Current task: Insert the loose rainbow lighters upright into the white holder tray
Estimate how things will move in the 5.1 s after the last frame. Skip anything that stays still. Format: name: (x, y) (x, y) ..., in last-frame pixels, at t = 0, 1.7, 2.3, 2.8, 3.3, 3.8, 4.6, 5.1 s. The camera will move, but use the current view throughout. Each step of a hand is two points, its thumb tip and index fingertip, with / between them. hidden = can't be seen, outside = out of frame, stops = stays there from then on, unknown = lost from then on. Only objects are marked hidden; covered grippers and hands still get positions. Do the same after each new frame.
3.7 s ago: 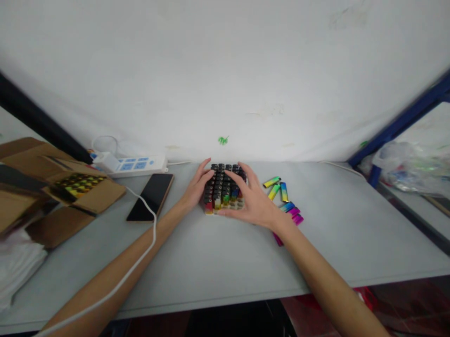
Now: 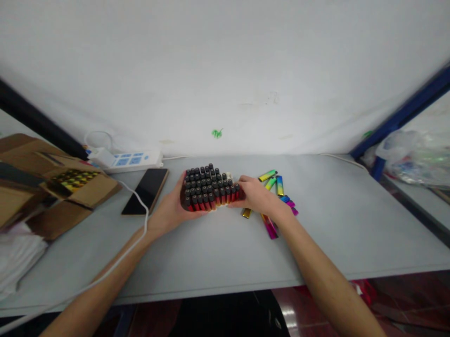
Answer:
partly filled white lighter tray: (227, 191) (191, 225) (193, 226) (195, 227) (199, 218) (202, 204) stops
full tray of rainbow lighters: (200, 187) hidden (197, 173) (197, 175) (199, 172) (200, 167) stops
blue-gold lighter: hidden hidden hidden (208, 215) (210, 205) (211, 192) stops
right hand: (230, 205)/(234, 195) (194, 243)/(201, 243) (194, 245)/(199, 241) (195, 251)/(200, 244) (200, 240)/(207, 231) (231, 187)/(235, 187) (313, 146)/(295, 164) (301, 156)/(293, 168)

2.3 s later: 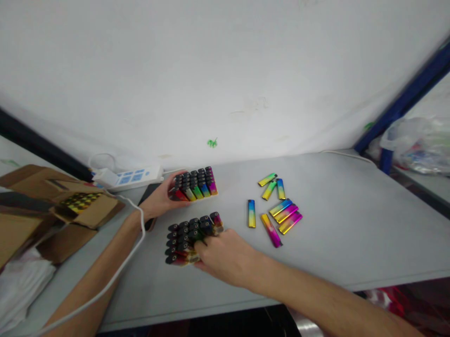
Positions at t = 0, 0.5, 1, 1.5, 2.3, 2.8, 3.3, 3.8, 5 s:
partly filled white lighter tray: (193, 240) (196, 241) (200, 230) (201, 216) (201, 216) (202, 214) (212, 198) (215, 198) (219, 201)
blue-gold lighter: hidden (209, 226) (210, 216) (210, 202) (210, 202) (209, 199) (219, 187) (223, 190) (223, 190)
green-gold lighter: (269, 190) (269, 190) (269, 190) (269, 190) (269, 190) (269, 190) (269, 190) (265, 192) (320, 149)
left hand: (193, 203)/(187, 173) (194, 197)/(188, 178) (194, 192)/(186, 172) (196, 192)/(181, 169) unknown
right hand: (197, 260)/(202, 255) (198, 265)/(203, 257) (202, 253)/(210, 244) (229, 196)/(234, 195) (308, 146)/(294, 165) (299, 156)/(293, 170) (277, 182)/(282, 177) (262, 185)/(272, 184) (337, 135)/(309, 139)

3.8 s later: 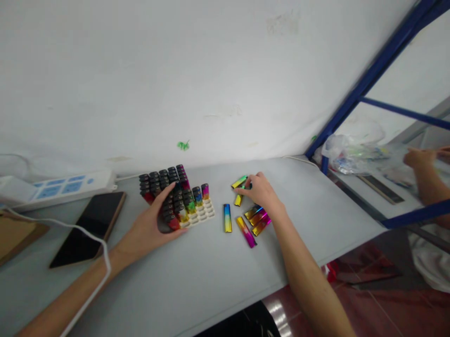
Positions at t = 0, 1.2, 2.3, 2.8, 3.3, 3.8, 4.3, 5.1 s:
green-gold lighter: (240, 196) (287, 158) (208, 200) (209, 200) (193, 211) (193, 214) (186, 214) (186, 214)
blue-gold lighter: (253, 192) (253, 192) (253, 192) (253, 192) (253, 192) (253, 192) (253, 192) (233, 178)
right hand: (236, 189)/(245, 188) (299, 147)/(277, 148) (202, 203)/(212, 215) (198, 198)/(207, 206) (196, 205)/(199, 207) (194, 214)/(199, 216) (244, 175)/(244, 179) (230, 178)/(230, 179)

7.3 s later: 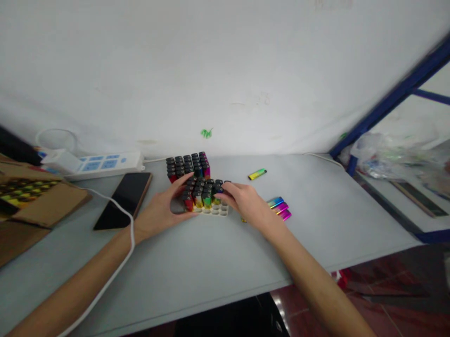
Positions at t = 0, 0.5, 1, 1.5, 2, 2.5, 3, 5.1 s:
blue-gold lighter: (275, 202) (271, 201) (268, 200) (258, 186) (242, 179) (251, 177) (244, 187) (216, 200)
right hand: (215, 196)/(222, 200) (240, 176)/(245, 185) (277, 202)/(274, 193) (266, 184)/(265, 178) (239, 170)/(238, 164) (243, 172)/(247, 185) (233, 183)/(242, 195) (275, 207)/(287, 207)

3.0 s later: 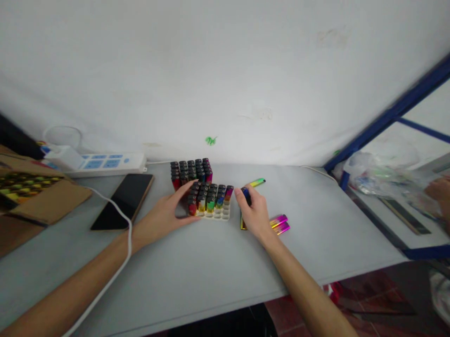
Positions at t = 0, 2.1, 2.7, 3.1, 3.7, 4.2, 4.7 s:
blue-gold lighter: (246, 195) (218, 206) stops
magenta-gold lighter: (278, 221) (277, 221) (265, 192) (255, 170) (247, 195) (239, 198) (230, 200)
magenta-gold lighter: (281, 228) (281, 228) (265, 214) (269, 216) (269, 216) hidden hidden
right hand: (235, 190)/(243, 202) (273, 217)/(283, 217) (264, 195)/(263, 196) (250, 170)/(250, 175) (237, 192)/(246, 202) (235, 191)/(243, 203) (226, 200)/(232, 206)

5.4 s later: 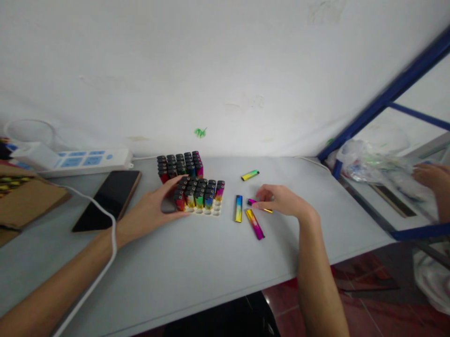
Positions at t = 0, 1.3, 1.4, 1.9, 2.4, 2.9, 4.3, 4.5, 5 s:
magenta-gold lighter: (260, 206) (246, 185) (246, 185) (230, 193) (219, 195) stops
magenta-gold lighter: (255, 224) (255, 224) (255, 224) (255, 224) (255, 224) (255, 224) (248, 195) (241, 186) (236, 187)
right hand: (253, 204)/(258, 200) (236, 182)/(246, 194) (236, 182)/(244, 194) (226, 187)/(228, 191) (218, 196)/(223, 199) (238, 180)/(243, 194) (243, 196)/(250, 196) (247, 180)/(249, 181) (247, 180)/(249, 182)

